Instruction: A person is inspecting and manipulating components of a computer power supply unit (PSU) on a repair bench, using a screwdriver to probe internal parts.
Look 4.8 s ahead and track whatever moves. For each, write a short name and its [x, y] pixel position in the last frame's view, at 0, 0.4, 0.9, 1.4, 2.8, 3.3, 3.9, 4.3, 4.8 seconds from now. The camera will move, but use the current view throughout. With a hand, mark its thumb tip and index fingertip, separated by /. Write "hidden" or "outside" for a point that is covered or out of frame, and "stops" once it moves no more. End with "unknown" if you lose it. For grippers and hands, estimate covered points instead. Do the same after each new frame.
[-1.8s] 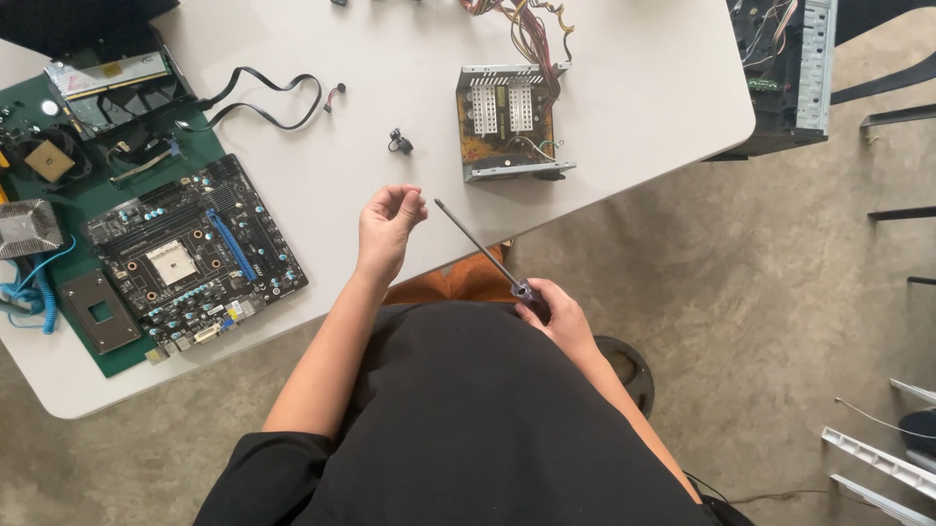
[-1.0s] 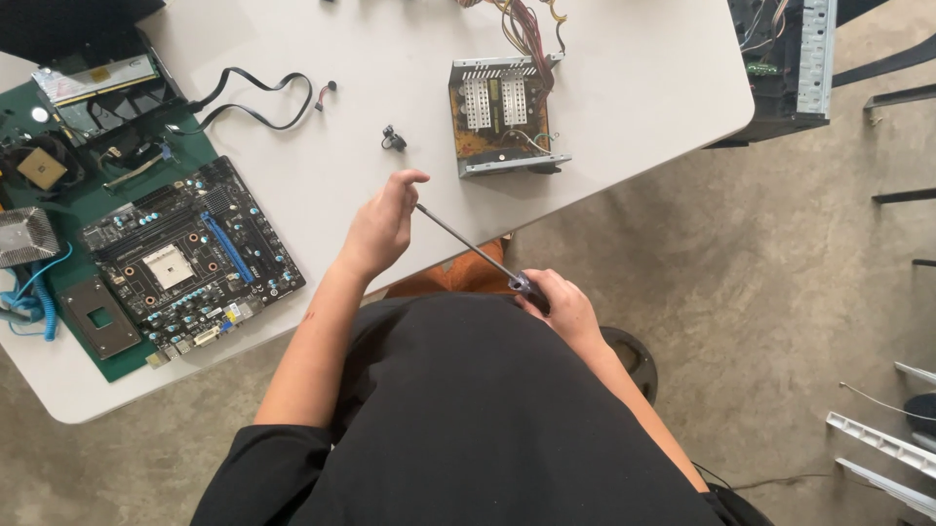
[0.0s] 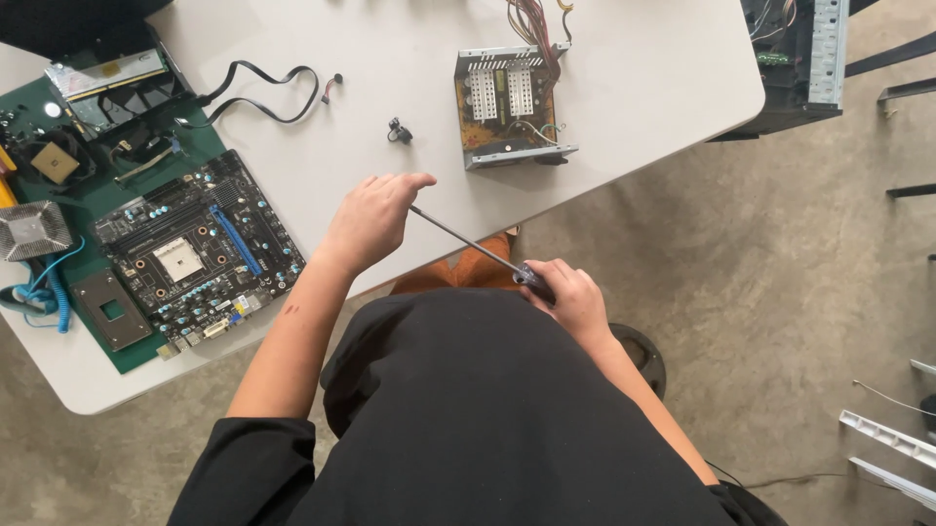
long screwdriver with dark handle: [490, 254] [520, 251] [567, 261] [551, 255] [546, 238] [543, 246] [548, 239] [552, 239] [558, 235]
left hand: [404, 197]/[428, 180] [445, 177]/[462, 153] [520, 167]/[523, 141] [520, 168]/[530, 148] [514, 164]/[533, 146] [510, 166]/[531, 147] [512, 160]/[533, 144] [540, 135]/[529, 141] [532, 125]/[528, 137]
right hand: [525, 291]/[528, 266] [530, 296]/[537, 272] [562, 300]/[576, 286] [550, 291]/[561, 278] [541, 278]/[560, 270] [544, 278]/[547, 277] [552, 274]/[558, 266] [560, 273]/[563, 268] [564, 266]/[577, 257]

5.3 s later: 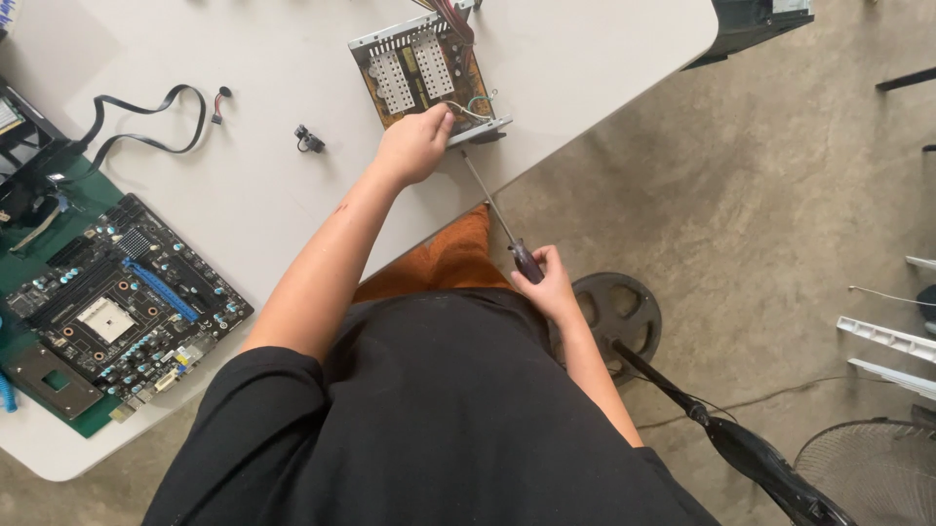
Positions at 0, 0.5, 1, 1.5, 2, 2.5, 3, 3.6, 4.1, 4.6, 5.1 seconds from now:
long screwdriver with dark handle: [505, 225] [505, 220] [501, 226] [500, 225] [498, 227] [498, 230] [495, 223] [489, 213] [513, 219] [517, 192] [519, 207]
right hand: [511, 277]/[532, 258] [515, 257]/[527, 250] [505, 270]/[524, 257] [505, 263]/[516, 258] [507, 261]/[520, 250] [522, 249]/[498, 259] [503, 254]/[512, 249] [488, 245]/[502, 236] [524, 220]/[506, 226] [530, 199]/[527, 210] [540, 212]/[546, 217]

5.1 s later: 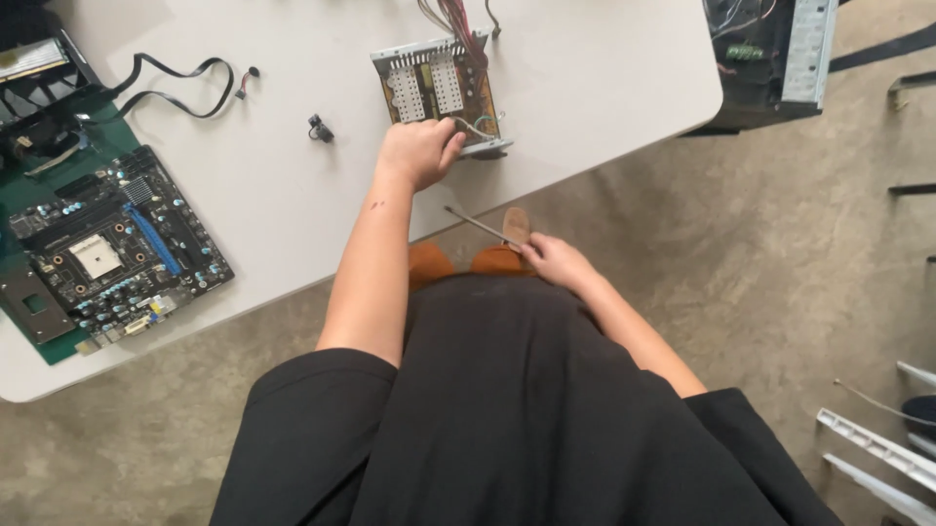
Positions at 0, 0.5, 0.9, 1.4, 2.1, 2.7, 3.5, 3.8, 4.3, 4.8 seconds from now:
long screwdriver with dark handle: [502, 237] [527, 257] [572, 207] [509, 135] [494, 149] [519, 159] [511, 158] [504, 165] stops
open power supply unit with cables: [437, 99] [436, 105] [441, 114] [436, 110] [434, 119] [448, 131] [442, 130] stops
left hand: [462, 136]/[444, 135] [471, 184]/[474, 140] [477, 180]/[471, 151] [474, 170]/[467, 150] [413, 219]/[414, 181] [80, 304]/[73, 299] outside outside outside outside
right hand: [520, 245]/[527, 252] [523, 278]/[534, 263] [549, 217]/[551, 209] [496, 166]/[506, 152] [491, 175]/[502, 163] [504, 176]/[523, 170] [494, 177]/[509, 169] [492, 173]/[497, 176] [490, 171]/[497, 175] [493, 184]/[503, 171]

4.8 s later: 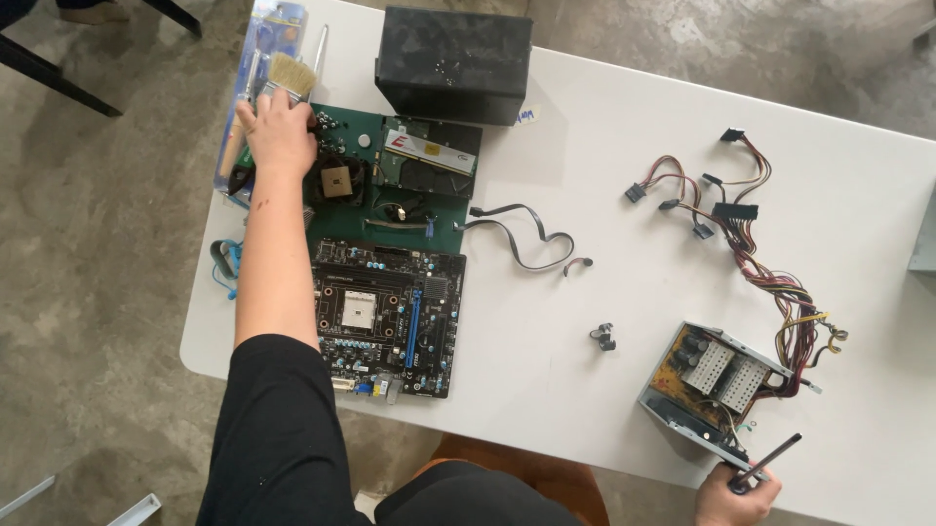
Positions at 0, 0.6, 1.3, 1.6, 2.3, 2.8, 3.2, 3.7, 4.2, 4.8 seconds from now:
long screwdriver with dark handle: [762, 465] [760, 466] [758, 470] [756, 465] [749, 449] [693, 475] [583, 378] [573, 344] [571, 348] [572, 352]
square gold CPU chip: [336, 181] [336, 181] [336, 181] [336, 181] [336, 181] [336, 181] [336, 181] [336, 181] [348, 187] [356, 215]
left hand: [307, 132]/[311, 123] [305, 136]/[314, 134] [320, 131]/[310, 125] [305, 123]/[312, 129] [418, 313]/[417, 301] [555, 397]/[559, 411] [424, 310]/[427, 313] [251, 142]/[260, 143] [316, 192]/[326, 176] [315, 173]/[320, 169]
right hand: [735, 464]/[753, 463] [735, 465]/[750, 464] [737, 464]/[748, 469] [732, 462]/[748, 462] [718, 451]/[759, 456] [673, 484]/[671, 475] [568, 387]/[568, 381] [557, 349]/[561, 349] stops

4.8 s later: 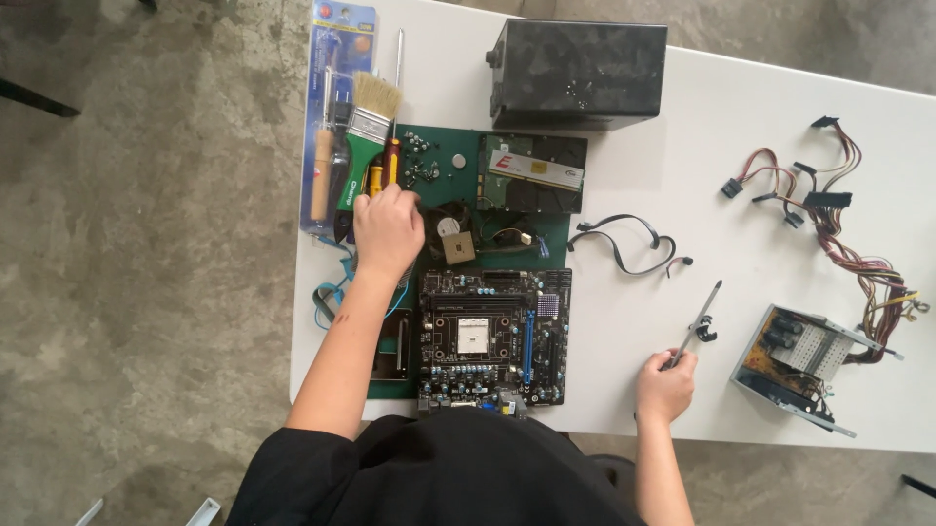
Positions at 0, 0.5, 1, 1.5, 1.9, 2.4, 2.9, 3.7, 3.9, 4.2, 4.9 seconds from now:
long screwdriver with dark handle: [679, 354] [680, 351] [680, 351] [683, 348] [686, 346] [685, 347] [685, 349] outside outside outside outside
left hand: [413, 209]/[417, 204] [408, 216]/[406, 205] [393, 190]/[391, 164] [406, 179]/[399, 151] [402, 169]/[389, 151] [399, 167]/[391, 152] [422, 157]/[415, 154] [907, 519]/[889, 518] outside outside outside
right hand: [668, 355]/[671, 355] [669, 355]/[672, 355] [669, 355]/[673, 355] [671, 355]/[673, 355] [673, 354]/[674, 354] [673, 353]/[676, 353] [673, 356]/[675, 354] outside outside outside outside

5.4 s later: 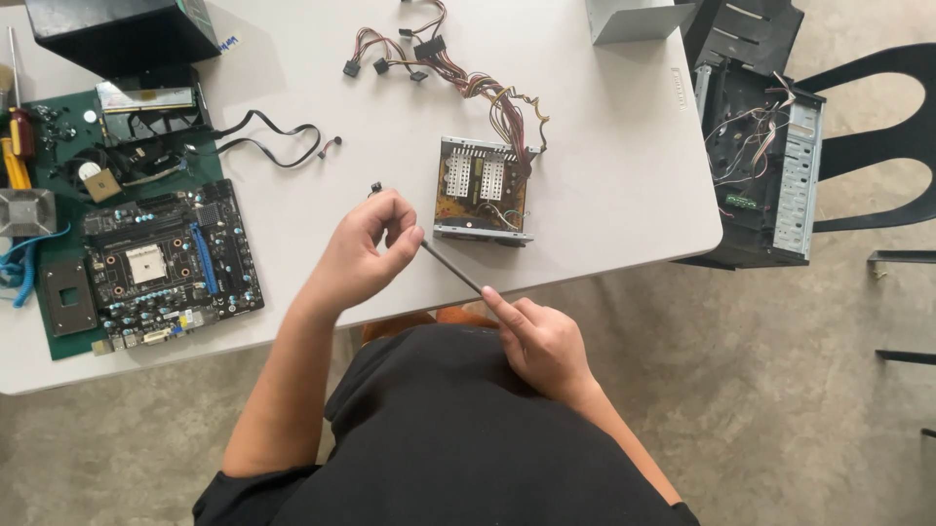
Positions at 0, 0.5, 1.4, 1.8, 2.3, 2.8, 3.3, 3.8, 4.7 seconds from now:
long screwdriver with dark handle: [487, 297] [481, 302] [590, 316] [563, 327] [552, 311] [552, 305] [551, 301] [548, 309] [545, 312]
left hand: [423, 230]/[409, 239] [409, 250]/[399, 250] [499, 254]/[520, 225] [506, 246]/[517, 232] [503, 241]/[518, 232] [506, 238]/[520, 230] [509, 236]/[522, 229] [514, 225]/[527, 220] [513, 225]/[527, 221]
right hand: [507, 320]/[485, 290] [505, 327]/[481, 299] [589, 336]/[594, 305] [565, 349]/[561, 316] [556, 334]/[553, 300] [556, 331]/[554, 299] [553, 325]/[551, 293] [545, 315]/[546, 313] [542, 334]/[561, 333]

